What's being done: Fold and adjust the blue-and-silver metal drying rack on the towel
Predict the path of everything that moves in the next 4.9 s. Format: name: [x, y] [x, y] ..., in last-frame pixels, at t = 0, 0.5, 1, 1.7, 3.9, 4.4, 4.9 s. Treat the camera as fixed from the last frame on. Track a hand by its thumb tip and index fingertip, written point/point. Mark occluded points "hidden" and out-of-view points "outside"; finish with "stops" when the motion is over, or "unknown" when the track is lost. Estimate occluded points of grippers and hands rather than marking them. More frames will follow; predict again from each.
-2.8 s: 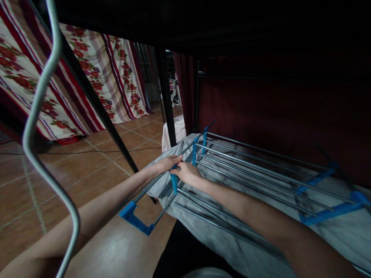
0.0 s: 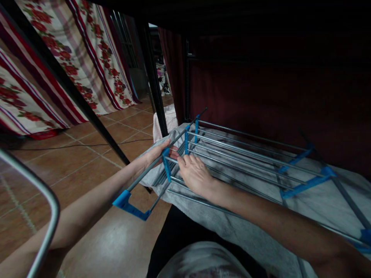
blue-and-silver metal drying rack: [229, 170] [225, 172] [227, 173] [226, 175] [245, 169] [234, 172] [221, 173]
right hand: [179, 169]/[178, 165] [187, 187]/[188, 183] [186, 182]/[185, 180] [186, 177]/[185, 179] outside [357, 228]/[349, 228] [286, 200]/[283, 195]

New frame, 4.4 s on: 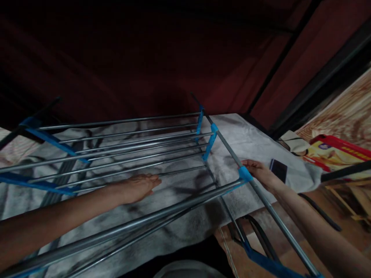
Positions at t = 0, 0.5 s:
left hand: [155, 191]/[156, 181] [160, 183]/[172, 176]
right hand: [240, 165]/[238, 166] [208, 165]/[205, 162]

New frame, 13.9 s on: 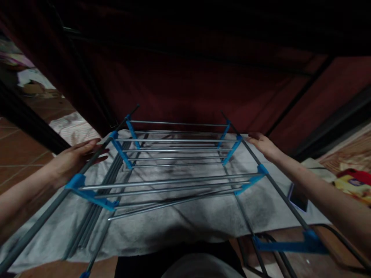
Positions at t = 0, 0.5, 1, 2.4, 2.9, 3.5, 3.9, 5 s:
blue-and-silver metal drying rack: [179, 166] [180, 170] stops
right hand: [246, 138]/[245, 136] [219, 244]/[210, 242] [170, 215]/[159, 208] [151, 203]/[150, 201] stops

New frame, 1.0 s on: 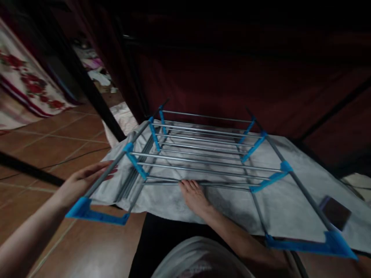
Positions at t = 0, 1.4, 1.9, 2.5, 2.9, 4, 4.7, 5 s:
left hand: [108, 171]/[111, 165] [146, 173]/[146, 175] [147, 173]/[148, 174] [149, 172]/[149, 173] [148, 173]/[149, 174] [149, 176]/[147, 176] [149, 175]/[148, 174] [150, 174]/[149, 174]
right hand: [186, 192]/[178, 184] [172, 179]/[171, 178] stops

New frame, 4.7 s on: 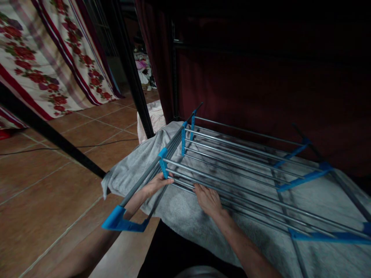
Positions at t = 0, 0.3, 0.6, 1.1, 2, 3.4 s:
blue-and-silver metal drying rack: [230, 175] [231, 172] [230, 172] [231, 173] [231, 173] [234, 168]
right hand: [195, 190]/[193, 189] [195, 190]/[193, 187] [194, 190]/[192, 190] [195, 190]/[193, 188] [195, 191]/[192, 188] [342, 242]/[325, 229]

